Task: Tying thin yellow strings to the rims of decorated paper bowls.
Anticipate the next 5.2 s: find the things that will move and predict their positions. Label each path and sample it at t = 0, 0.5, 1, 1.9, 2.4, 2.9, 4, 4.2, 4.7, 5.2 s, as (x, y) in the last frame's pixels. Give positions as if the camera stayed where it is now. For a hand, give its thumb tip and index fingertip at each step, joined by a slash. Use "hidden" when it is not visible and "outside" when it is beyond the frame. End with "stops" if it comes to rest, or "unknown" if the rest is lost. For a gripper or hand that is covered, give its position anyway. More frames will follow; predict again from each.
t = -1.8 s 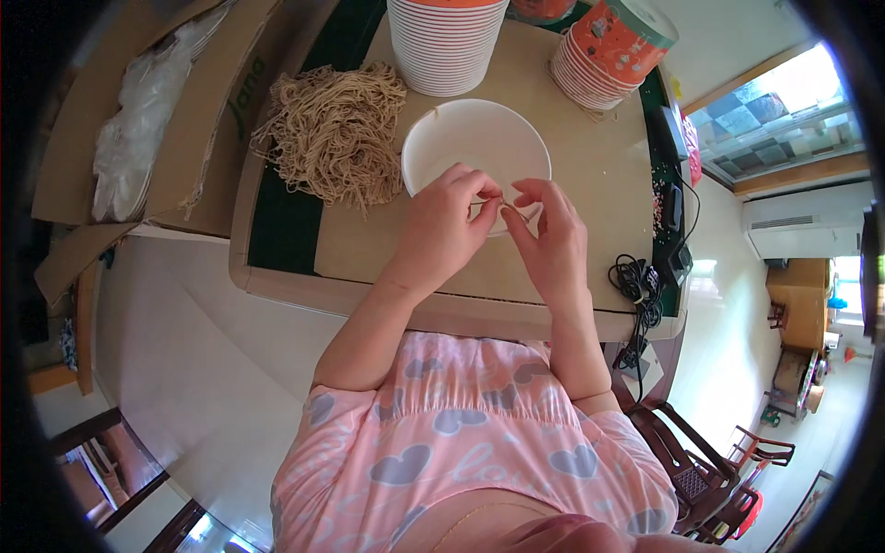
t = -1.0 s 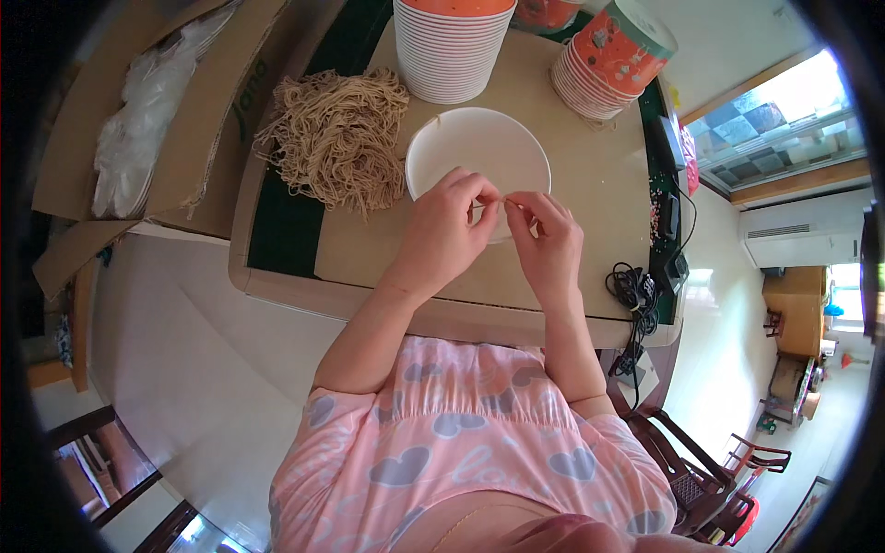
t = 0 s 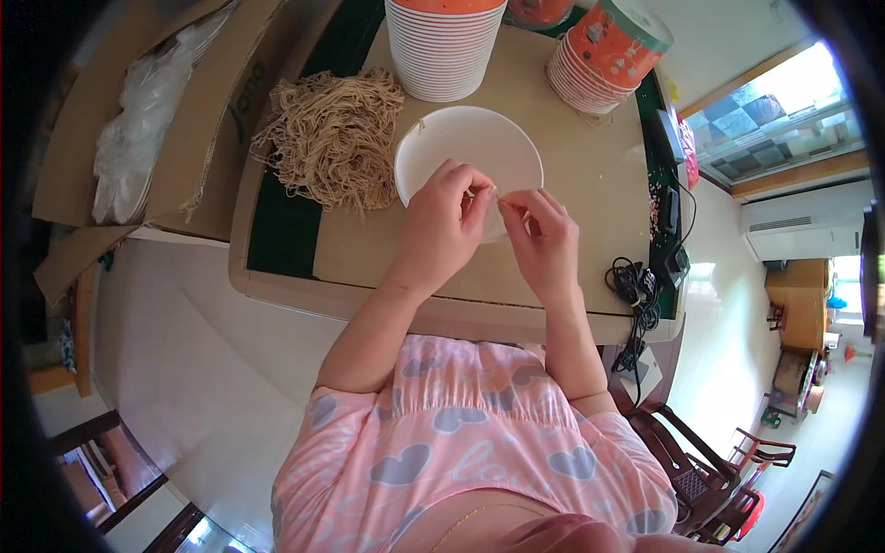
orange decorated paper bowl: (469, 163) (469, 163) (469, 163) (490, 194) (499, 223) (700, 18) (616, 38) stops
thin yellow string: (496, 198) (528, 197) (550, 213) (556, 194) hidden hidden hidden hidden hidden hidden
left hand: (493, 194)/(488, 189) (520, 199)/(513, 199) (565, 185)/(563, 189) (435, 170)/(440, 165) (442, 174)/(443, 167) outside (252, 468)/(222, 430) (242, 351)/(240, 323) (360, 8)/(353, 1) outside
right hand: (509, 209)/(509, 205) (531, 205)/(536, 196) (544, 219)/(552, 210) (530, 185)/(526, 177) (549, 183)/(539, 170) outside (628, 206)/(645, 189) (669, 187)/(671, 167) (566, 88)/(565, 49) (512, 23)/outside

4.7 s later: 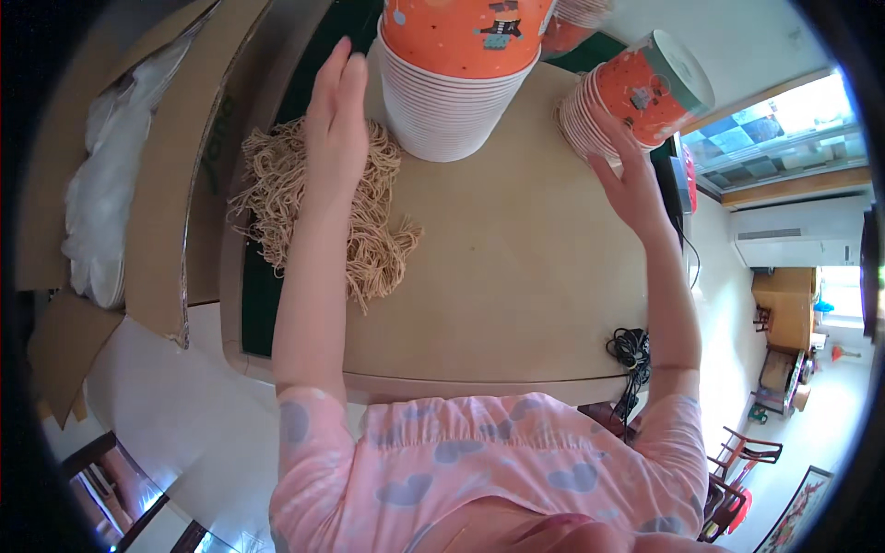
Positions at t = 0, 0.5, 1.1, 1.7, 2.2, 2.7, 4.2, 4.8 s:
orange decorated paper bowl: (460, 33) (482, 8) outside (468, 284) (490, 308) (490, 308) (529, 289) (475, 332)
orange decorated paper bowl: hidden hidden outside (551, 268) (589, 287) (666, 247) (628, 249) (628, 249)
thin yellow string: hidden hidden hidden hidden hidden (291, 348) (572, 364) (546, 410)
left hand: (356, 63)/(345, 40) outside unknown
right hand: (594, 159)/(598, 112) (543, 76)/(550, 18) unknown

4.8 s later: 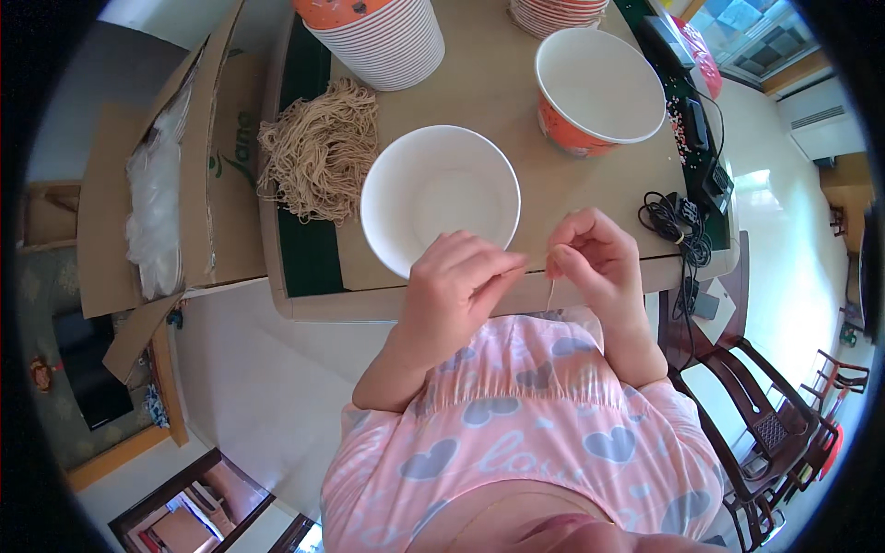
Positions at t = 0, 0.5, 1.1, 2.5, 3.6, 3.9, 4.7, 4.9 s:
orange decorated paper bowl: (440, 200) (445, 198) (454, 195) (453, 196) (466, 198) (471, 195) (404, 224) (422, 213)
thin yellow string: (539, 271) (538, 270) (541, 230) (508, 217) (510, 218) (497, 219) (489, 227) (515, 242)
left hand: (511, 280)/(521, 249) (512, 273)/(512, 260) (475, 224)/(484, 216) (487, 224)/(490, 214) (492, 226)/(492, 220) (494, 221)/(492, 220) (475, 221)/(475, 221) (494, 221)/(488, 219)
right hand: (551, 251)/(555, 245) (543, 264)/(546, 254) (536, 234)/(543, 230) (511, 229)/(511, 218) (516, 234)/(521, 225) (516, 287)/(514, 268) (521, 208)/(496, 194) (544, 230)/(530, 220)

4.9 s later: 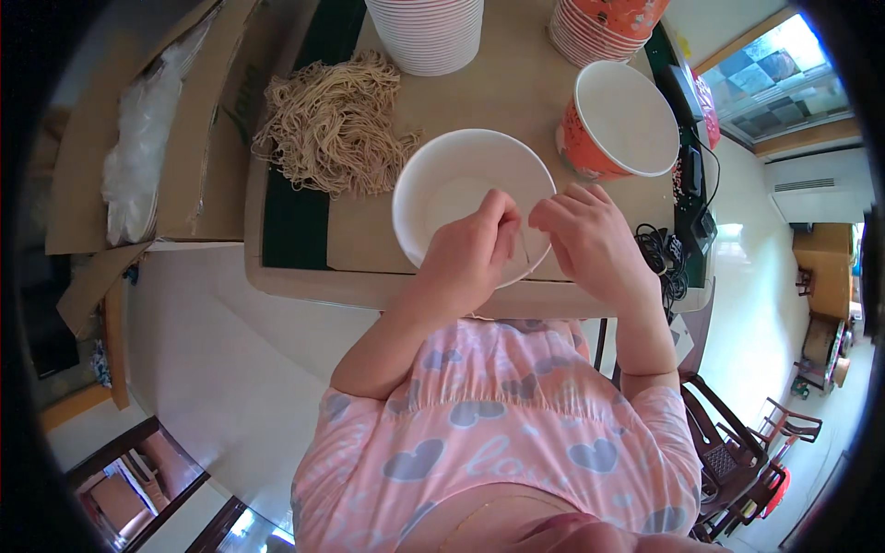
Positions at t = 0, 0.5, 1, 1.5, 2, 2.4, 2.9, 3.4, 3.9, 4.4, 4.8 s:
thin yellow string: (524, 246) (515, 259) (512, 243) (516, 231) (522, 222) (522, 223) (519, 233) (516, 227) (519, 248) (511, 238) (515, 238)
left hand: (508, 222)/(502, 219) (505, 241)/(515, 233) (506, 221)/(504, 213) (518, 230)/(511, 221) (519, 227)/(512, 220) (517, 225)/(509, 219) (498, 251)/(490, 241) (479, 238)/(496, 228) (496, 268)/(488, 259) (489, 247)/(499, 247) (498, 241)/(508, 235)
right hand: (553, 239)/(542, 227) (558, 222)/(545, 213) (517, 236)/(525, 227) (523, 218)/(526, 212) (529, 221)/(527, 210) (531, 211)/(531, 202) (533, 209)/(538, 209) (535, 204)/(537, 203) (524, 222)/(527, 216) stops

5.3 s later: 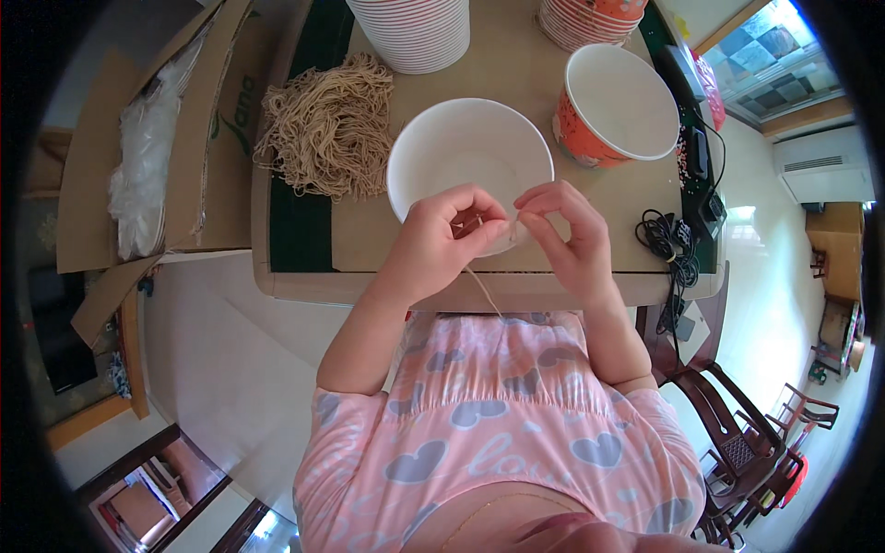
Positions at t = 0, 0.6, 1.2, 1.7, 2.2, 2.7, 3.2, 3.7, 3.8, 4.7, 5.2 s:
thin yellow string: (512, 228) (501, 203) (492, 187) (481, 196) (482, 194) (463, 194) (462, 197) (467, 203) (467, 202) (469, 199) (487, 191)
left hand: (501, 229)/(500, 224) (492, 194)/(494, 202) (485, 191)/(488, 189) (471, 194)/(475, 182) (474, 198)/(474, 188) (450, 201)/(447, 191) (455, 202)/(451, 193) (458, 210)/(453, 201) (456, 211)/(452, 202) (458, 200)/(454, 196) (487, 198)/(479, 196)
right hand: (518, 226)/(523, 218) (511, 201)/(513, 195) (505, 210)/(499, 186) (494, 200)/(500, 193) (491, 198)/(499, 192) (475, 204)/(480, 192) (476, 203)/(479, 195) (479, 209)/(483, 204) (480, 208)/(484, 204) (483, 206)/(487, 204) (508, 196)/(511, 185)

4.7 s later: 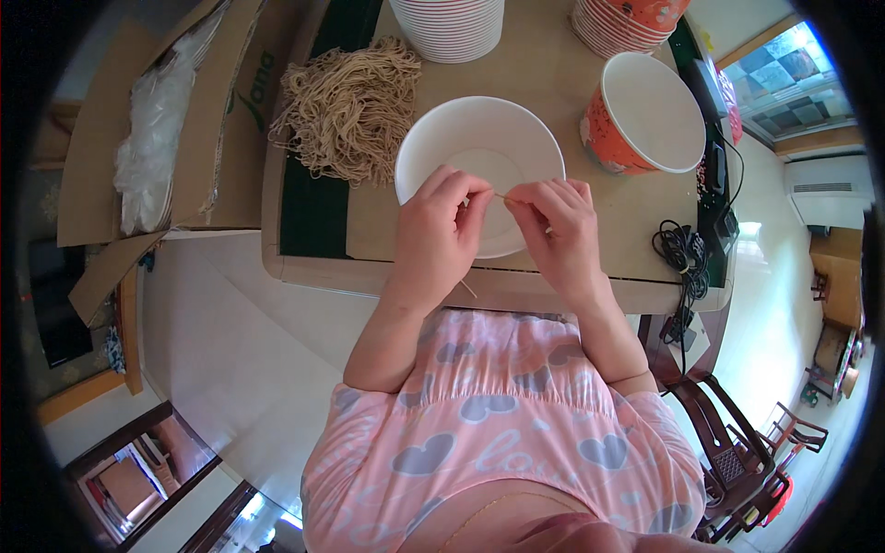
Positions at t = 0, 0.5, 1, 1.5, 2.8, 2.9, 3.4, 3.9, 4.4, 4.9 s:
orange decorated paper bowl: (480, 169) (480, 169) (480, 169) (480, 169) (480, 169) (480, 169) (480, 169) (530, 140) (533, 137) (524, 132)
thin yellow string: (499, 195) (521, 189) (578, 199) (585, 190) (495, 225) (501, 225) (518, 250) (529, 213) (546, 178) (534, 174)
left hand: (488, 196)/(485, 190) (521, 197)/(514, 194) (569, 203)/(559, 212) (592, 192)/(592, 204) (466, 160)/(495, 181) (474, 180)/(501, 197) (490, 239)/(491, 221) (529, 182)/(529, 171) (526, 178)/(528, 165) (511, 169)/(514, 158)
right hand: (512, 204)/(517, 202) (540, 196)/(545, 185) (559, 213)/(567, 208) (549, 207)/(561, 191) (516, 289)/(508, 285) (539, 286)/(531, 282) (614, 234)/(618, 221) (565, 202)/(562, 193) (558, 185)/(558, 176) (553, 182)/(550, 170)

